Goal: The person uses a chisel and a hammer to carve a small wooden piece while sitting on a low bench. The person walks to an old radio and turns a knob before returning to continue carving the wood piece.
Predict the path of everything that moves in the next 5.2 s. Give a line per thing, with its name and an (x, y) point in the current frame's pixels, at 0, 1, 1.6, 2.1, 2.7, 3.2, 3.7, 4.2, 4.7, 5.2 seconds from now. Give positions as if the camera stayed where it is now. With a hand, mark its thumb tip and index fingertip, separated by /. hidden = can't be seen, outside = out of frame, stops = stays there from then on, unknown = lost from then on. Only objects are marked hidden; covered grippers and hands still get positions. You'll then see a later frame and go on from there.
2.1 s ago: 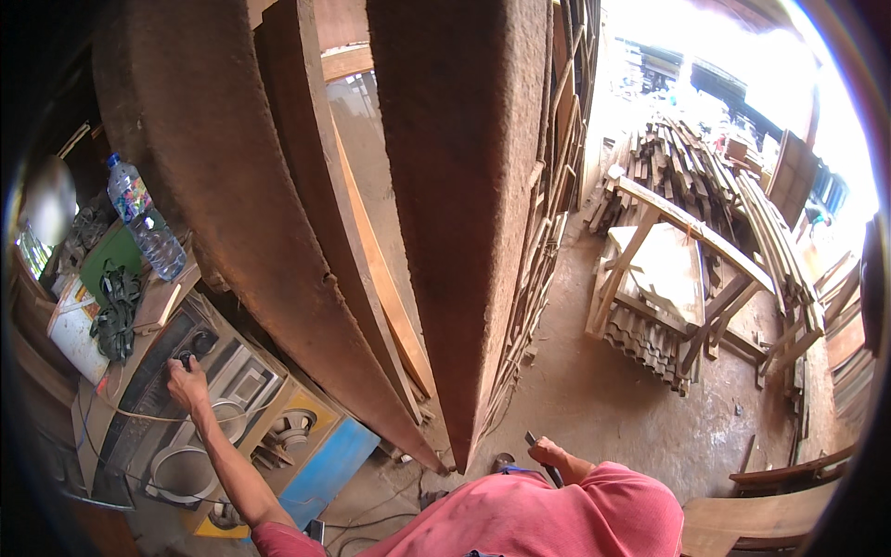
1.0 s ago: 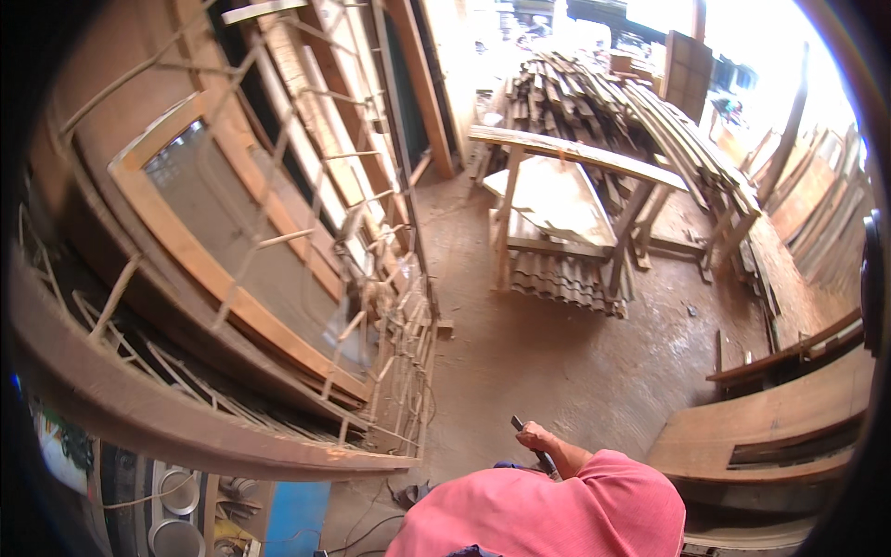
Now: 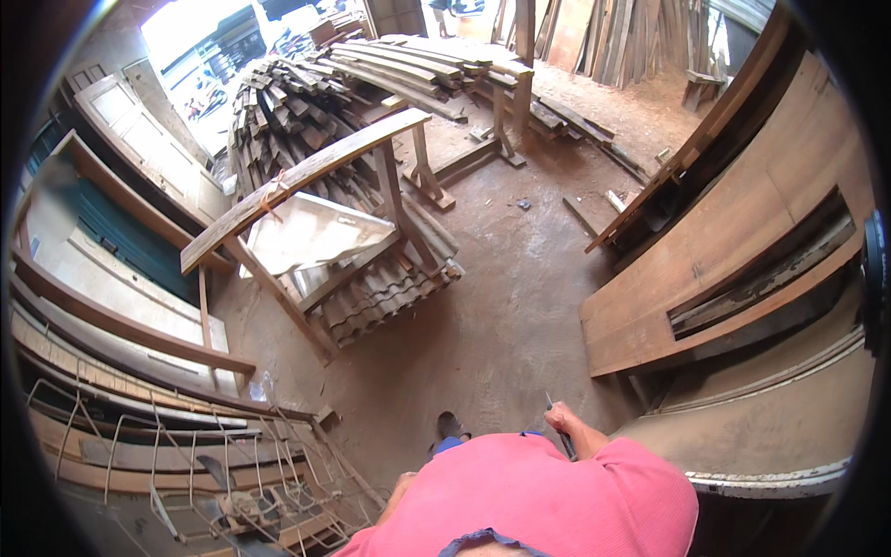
steel chisel with dark handle: (560, 425) (447, 353) (405, 456) (409, 454) (413, 452) (433, 452) (451, 462) (496, 432) (567, 390) (569, 398)
left hand: (416, 472)/(415, 475) outside unknown
right hand: (546, 421)/(549, 422) (452, 380)/(458, 380) (409, 474)/(414, 473) (412, 472)/(415, 470) (419, 467)/(422, 464) (439, 459)/(441, 457) (439, 463)/(446, 464) (493, 425)/(500, 425) (558, 378)/(561, 383) (569, 385)/(567, 391)

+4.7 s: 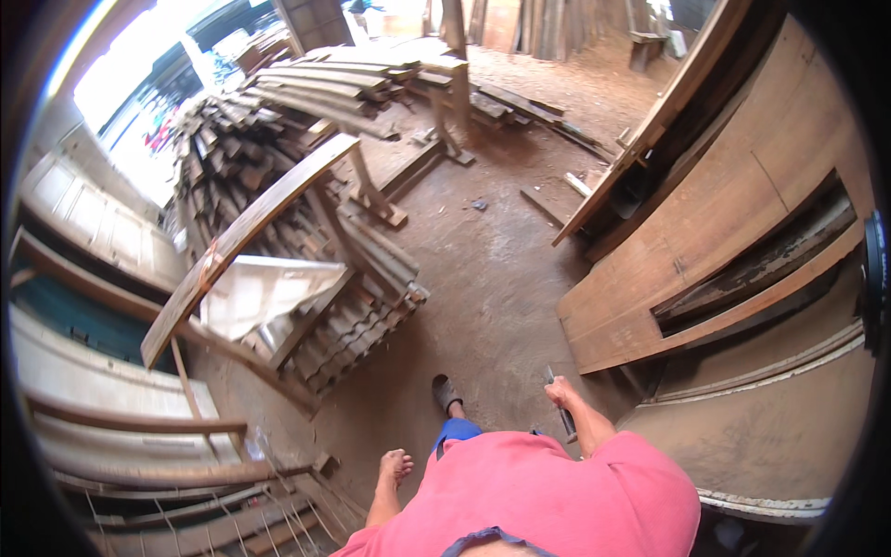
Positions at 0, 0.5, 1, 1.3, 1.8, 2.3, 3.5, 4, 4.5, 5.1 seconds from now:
steel chisel with dark handle: (561, 404) (564, 412) (581, 269) (571, 218) (584, 211) (615, 164) (651, 114) (659, 105) (672, 89) (686, 86)
left hand: (401, 450)/(404, 451) (403, 326)/(403, 330) (455, 252)/(454, 257) (471, 232)/(467, 235) (491, 131)/(488, 135) (567, 53)/(566, 54) unknown
right hand: (549, 394)/(554, 398) (562, 399)/(561, 405) (571, 253)/(572, 262) (564, 202)/(566, 210) (582, 202)/(584, 208) (611, 157)/(611, 161) (650, 109)/(652, 115) (658, 104)/(657, 105) (669, 84)/(671, 88) (677, 104)/(679, 107)

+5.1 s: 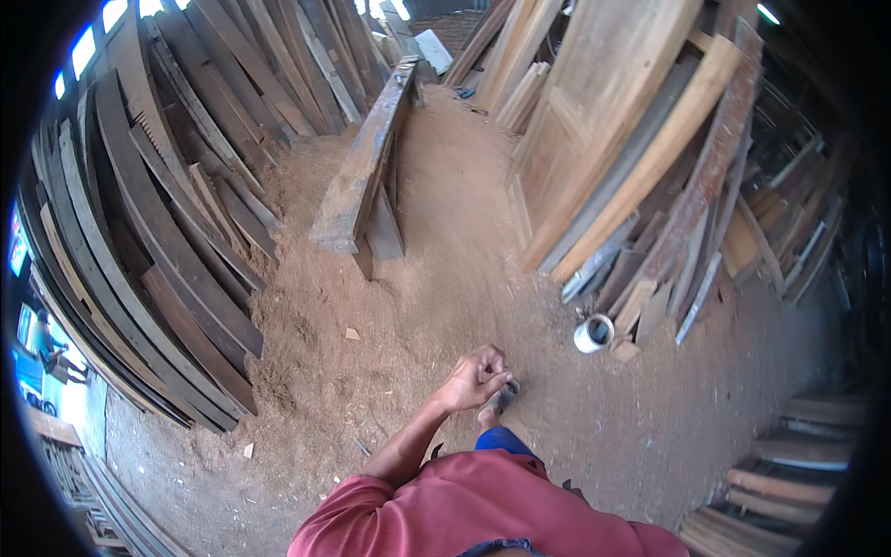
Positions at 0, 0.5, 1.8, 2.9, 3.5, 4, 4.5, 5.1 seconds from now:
steel chisel with dark handle: (573, 402) (577, 290) (515, 144) (483, 130) (474, 107) (468, 101) (459, 98) (472, 115)
left hand: (505, 374)/(495, 369) (458, 257)/(452, 262) (423, 113)/(420, 117) (407, 82)/(403, 85) (403, 89)/(393, 90) (393, 96)/(388, 95) (407, 88)/(404, 91) (411, 79)/(412, 82)
right hand: (558, 502)/(562, 499) (566, 265)/(568, 271) (506, 136)/(508, 140) (474, 131)/(475, 131) (468, 106)/(469, 107) (466, 101)/(466, 102) (457, 97)/(457, 97) (469, 116)/(469, 118)

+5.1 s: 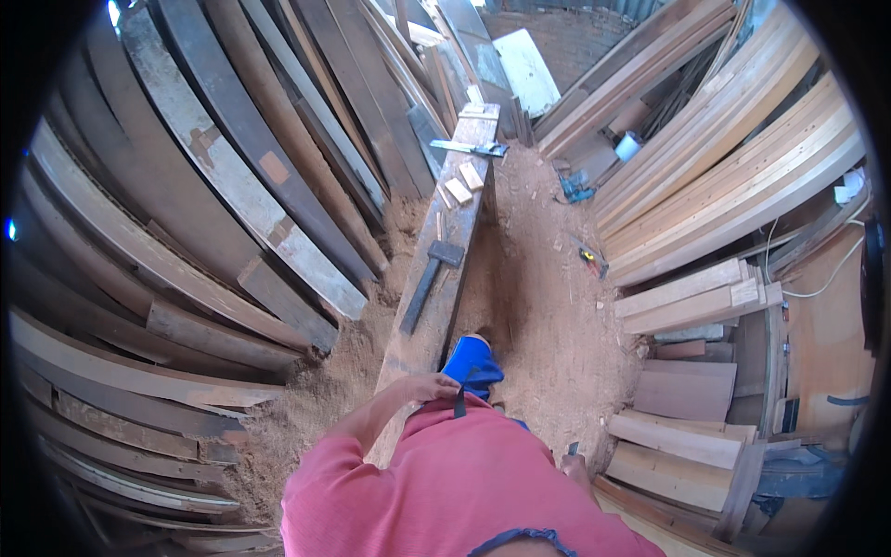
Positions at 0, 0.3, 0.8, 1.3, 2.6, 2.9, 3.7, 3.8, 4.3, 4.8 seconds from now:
steel chisel with dark handle: (572, 454) (571, 436) (564, 435) (552, 386) (506, 419) (497, 371) (487, 364) (490, 368) (482, 364) (488, 345)
small flat wooden piece with dark face: (458, 191) (458, 191) (458, 191) (458, 191) (461, 188) (429, 222) (408, 285) (412, 284) (421, 297) (421, 301)
left hand: (459, 391)/(460, 397) (428, 295)/(435, 293) (402, 284)/(419, 289) (389, 286)/(404, 299) (455, 192)/(459, 180) (417, 213)/(432, 211) (404, 276)/(408, 276) (405, 275)/(410, 275) (423, 293)/(428, 285) (412, 302)/(419, 284)
right hand: (565, 458)/(562, 462) (569, 420)/(568, 424) (558, 442)/(555, 445) (547, 366)/(547, 371) (512, 397)/(515, 405) (499, 347)/(501, 353) (491, 339)/(490, 341) (494, 343)/(493, 344) (484, 339)/(484, 340) (495, 319)/(497, 321)

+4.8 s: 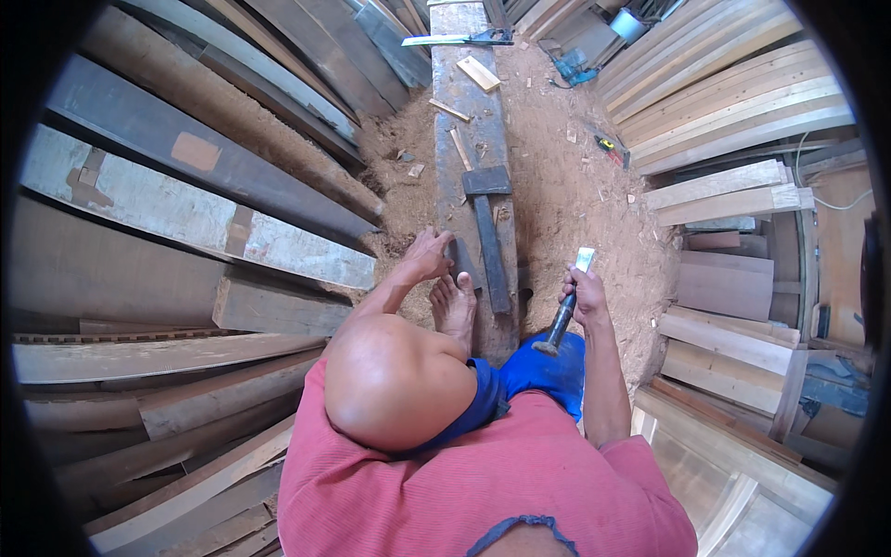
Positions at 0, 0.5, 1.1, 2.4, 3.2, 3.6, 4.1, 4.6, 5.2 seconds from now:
steel chisel with dark handle: (568, 301) (520, 276) (428, 207) (455, 243) (454, 235) (435, 218) (449, 233) (453, 240) (457, 244)
hatchet-style hammer: (489, 228) (489, 228) (489, 226) (679, 244) (531, 228) (563, 236) (638, 241) (657, 228) (617, 216)
left hand: (449, 264)/(450, 236) (504, 293)/(529, 246) (454, 194)/(445, 192) (482, 229)/(475, 230) (479, 228)/(473, 222) (456, 203)/(454, 201) (472, 226)/(472, 223) (477, 237)/(478, 229) (478, 241)/(481, 229)
right hand: (570, 267)/(570, 267) (516, 247)/(512, 236) (485, 253)/(503, 239) (627, 241)/(656, 209) (520, 254)/(525, 228) (534, 259)/(539, 233) (588, 254)/(601, 242) (564, 244)/(580, 205) (520, 238)/(527, 207)

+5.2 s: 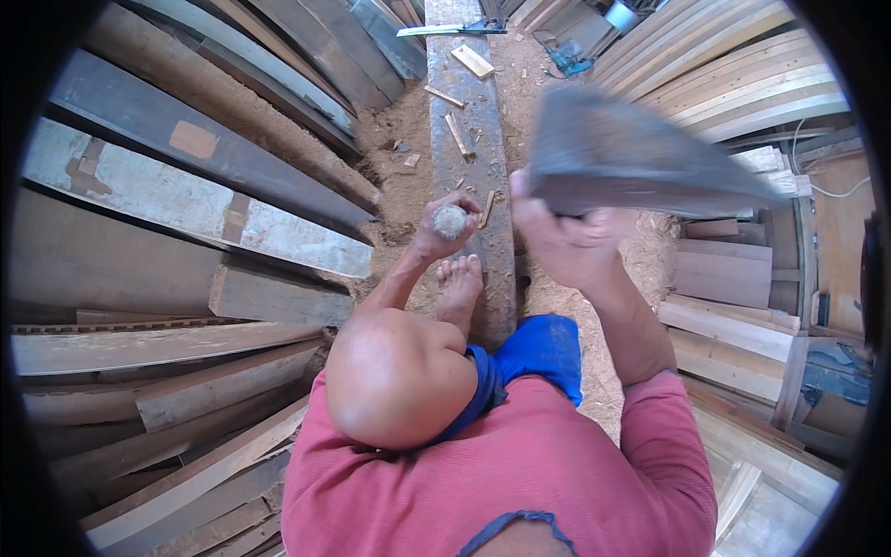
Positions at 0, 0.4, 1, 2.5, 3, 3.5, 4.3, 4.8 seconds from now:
steel chisel with dark handle: (451, 223) (430, 204) (434, 204) (416, 208) (449, 231) (430, 197) (437, 215) (435, 234)
hatchet-style hammer: (606, 174) (511, 202) (588, 201) (551, 203) (577, 199) (638, 202) (665, 192) (494, 222)
left hand: (472, 219)/(474, 208) (457, 193)/(453, 184) (456, 195)/(457, 191) (422, 209)/(417, 201) (445, 243)/(444, 235) (451, 184)/(448, 174) (462, 210)/(462, 200) (460, 226)/(461, 205)
right hand: (510, 200)/(515, 168) (501, 228)/(500, 202) (548, 221)/(559, 207) (519, 224)/(521, 198) (540, 212)/(551, 203) (586, 213)/(599, 204) (604, 182)/(618, 178) (501, 237)/(506, 219)

